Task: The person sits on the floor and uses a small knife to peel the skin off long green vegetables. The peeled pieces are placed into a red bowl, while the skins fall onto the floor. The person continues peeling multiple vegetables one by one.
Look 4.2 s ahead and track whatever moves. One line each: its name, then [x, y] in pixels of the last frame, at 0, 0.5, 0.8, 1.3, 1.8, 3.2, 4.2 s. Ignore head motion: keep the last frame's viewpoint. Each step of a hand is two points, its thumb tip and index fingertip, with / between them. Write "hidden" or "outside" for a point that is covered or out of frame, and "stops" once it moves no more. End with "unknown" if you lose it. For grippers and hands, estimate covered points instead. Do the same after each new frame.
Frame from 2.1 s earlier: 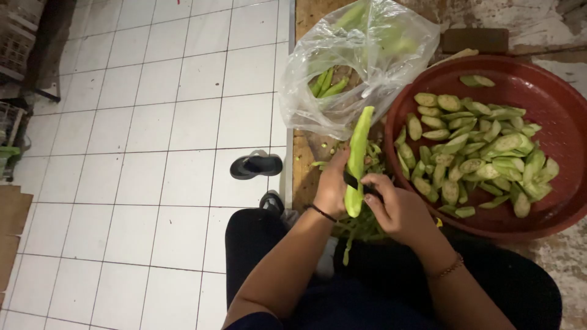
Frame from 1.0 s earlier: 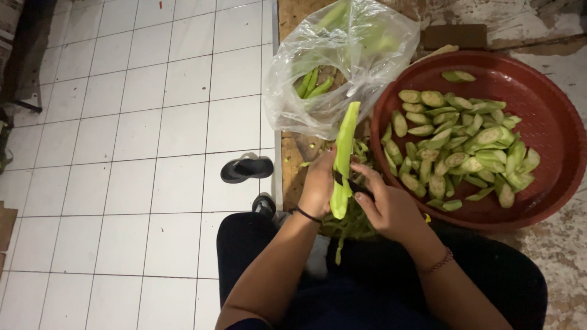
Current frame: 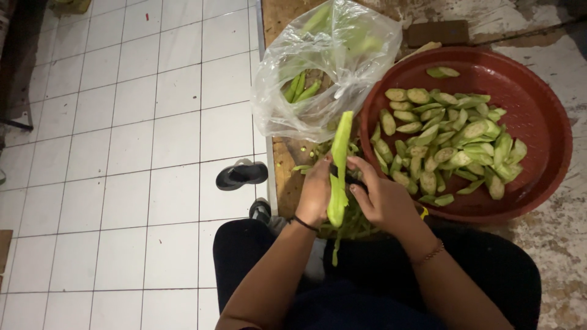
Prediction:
long peeled green gourd: [339, 169] [341, 175] [343, 179] [344, 186] [341, 192] [318, 177] [307, 175]
small knife with black and yellow handle: [353, 181] [356, 174] [361, 171] [365, 165] [368, 162] [359, 187] [349, 194]
left hand: [328, 160]/[345, 163] [330, 162]/[344, 162] [333, 169]/[348, 175] [336, 172]/[352, 175] [335, 181]/[349, 176] [314, 186]/[308, 162] [305, 183]/[300, 160]
right hand: [353, 188]/[353, 156] [356, 183]/[359, 150] [359, 180]/[364, 146] [364, 174]/[373, 136] [366, 169]/[377, 133] [344, 184]/[343, 174] [334, 201]/[335, 190]

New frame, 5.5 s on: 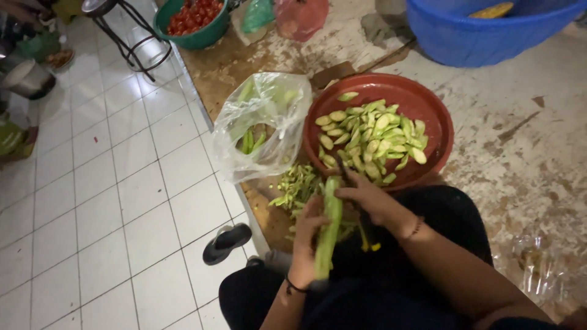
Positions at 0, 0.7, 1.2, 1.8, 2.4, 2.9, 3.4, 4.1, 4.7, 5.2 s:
long peeled green gourd: [328, 227] [353, 203] [335, 176] [316, 217] [333, 183] [338, 188] [340, 194] [339, 194] [340, 176] [345, 183]
small knife with black and yellow handle: [351, 190] [378, 189] [353, 172] [351, 183] [345, 179] [346, 177] [352, 170] [364, 173] [351, 169] [355, 170]
left hand: [336, 244]/[326, 220] [344, 180]/[345, 168] [323, 147]/[322, 141] [314, 189]/[306, 185] [319, 156]/[319, 148] [323, 159]/[322, 153] [328, 161]/[330, 157] [327, 157]/[338, 159] [321, 142]/[331, 143] [329, 152]/[340, 151]
right hand: [335, 194]/[326, 174] [382, 203]/[375, 176] [352, 172]/[347, 170] [350, 182]/[348, 181] [347, 178]/[346, 184] [348, 176]/[351, 184] [351, 172]/[351, 148] [364, 169]/[369, 152] [353, 171]/[348, 152] [358, 169]/[353, 150]

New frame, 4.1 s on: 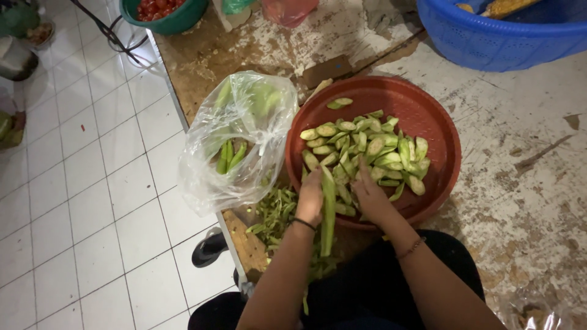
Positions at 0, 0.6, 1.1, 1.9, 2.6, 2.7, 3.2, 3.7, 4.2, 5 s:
long peeled green gourd: [328, 211] [329, 193] [336, 198] [332, 204] [326, 188] [328, 188] [334, 189] [337, 193] [337, 199] [332, 182]
small knife with black and yellow handle: [358, 186] [339, 190] [344, 191] [348, 189] [338, 191] [339, 191] [343, 189] [345, 188] [350, 189] [340, 189]
left hand: [316, 169]/[329, 172] [309, 154]/[321, 154] [318, 164]/[331, 161] [324, 170]/[336, 176] [310, 154]/[318, 152] [312, 154]/[319, 152] [323, 169]/[327, 159] [326, 171]/[330, 162] [330, 173]/[337, 168] [314, 154]/[322, 153]
right hand: [357, 184]/[365, 162] [342, 195]/[337, 170] [347, 191]/[344, 167] [350, 189]/[347, 160] [343, 197]/[339, 172] [342, 193]/[338, 169] [347, 191]/[345, 162] [350, 188]/[347, 160] [354, 185]/[351, 160] [345, 193]/[340, 171]

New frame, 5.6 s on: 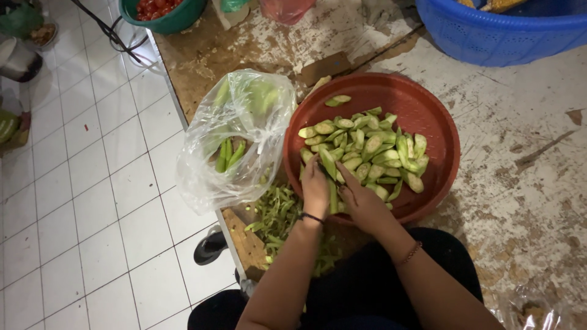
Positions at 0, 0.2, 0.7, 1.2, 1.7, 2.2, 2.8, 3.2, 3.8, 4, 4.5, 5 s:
long peeled green gourd: [332, 181] [334, 182] [336, 185] [334, 188] [337, 193] [329, 170] [332, 169] [334, 170] [343, 172] [343, 173] [345, 176] [324, 157]
small knife with black and yellow handle: [338, 186] [340, 185] [342, 186] [341, 184] [352, 184] [340, 184] [338, 182] [342, 182] [348, 179] [348, 179] [355, 179] [344, 186]
left hand: [318, 163]/[322, 153] [321, 166]/[327, 160] [324, 167]/[333, 162] [322, 169]/[335, 168] [330, 167]/[337, 160] [315, 146]/[321, 147] [319, 158]/[326, 153] [323, 162]/[331, 156] [330, 160]/[335, 153] [330, 162]/[334, 156] [335, 164]/[344, 160] [312, 145]/[320, 143]
right hand: [343, 189]/[340, 160] [346, 190]/[342, 160] [346, 186]/[343, 158] [348, 191]/[343, 163] [351, 179]/[351, 154] [344, 191]/[338, 165] [344, 189]/[343, 160] [346, 186]/[345, 158] [352, 184]/[351, 155] [350, 183]/[351, 154] [354, 175]/[352, 149] [345, 188]/[343, 157]

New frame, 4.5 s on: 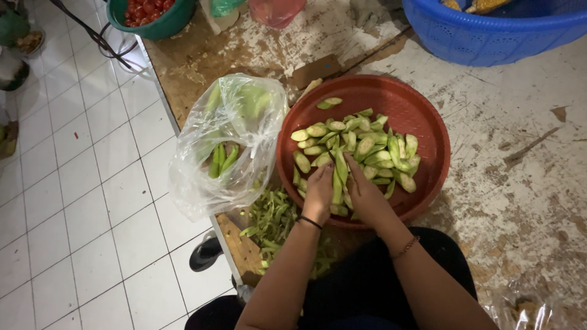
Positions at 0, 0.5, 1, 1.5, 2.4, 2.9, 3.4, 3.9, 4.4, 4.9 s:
long peeled green gourd: [338, 178] [318, 160] [324, 161] [332, 164] [344, 168] [360, 167] hidden hidden hidden hidden
small knife with black and yellow handle: [349, 181] [338, 187] [337, 186] [338, 184] [351, 182] [367, 177] [383, 179] [389, 184] [388, 190] [364, 180]
long slender green gourd: hidden hidden hidden hidden hidden hidden hidden hidden [233, 152] [234, 176]
left hand: [329, 166]/[337, 161] [305, 148]/[313, 145] [311, 150]/[315, 144] [321, 164]/[325, 154] [336, 159]/[344, 153] [353, 163]/[360, 157] [263, 161]/[261, 150] [227, 137]/[225, 134] [232, 152]/[226, 148] [228, 200]/[228, 194]
right hand: [347, 177]/[344, 151] [339, 190]/[336, 159] [340, 190]/[337, 160] [345, 187]/[341, 159] [349, 184]/[347, 156] [365, 175]/[358, 152] [384, 173]/[395, 151] [390, 182]/[394, 161] [384, 184]/[387, 169] [351, 186]/[352, 173]

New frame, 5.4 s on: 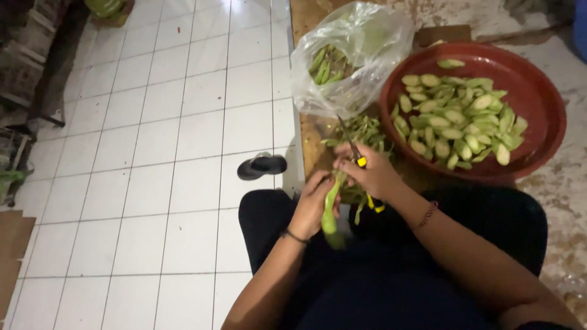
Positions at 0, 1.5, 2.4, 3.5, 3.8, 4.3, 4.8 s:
small knife with black and yellow handle: [358, 156] [353, 164] [354, 158] [365, 166] [356, 137] [346, 167] [350, 165]
long slender green gourd: [331, 209] [330, 212] [333, 209] [327, 146] [311, 130] [314, 146] [322, 151]
left hand: [331, 181]/[337, 178] [338, 167]/[346, 167] [345, 162]/[343, 163] [298, 121]/[311, 120] [303, 123]/[318, 125] [302, 140]/[318, 142] [313, 144]/[328, 142]
right hand: [344, 159]/[340, 146] [351, 167]/[347, 154] [351, 158]/[353, 155] [349, 175]/[346, 155] [357, 144]/[350, 130] [343, 173]/[342, 156] [351, 170]/[353, 160]

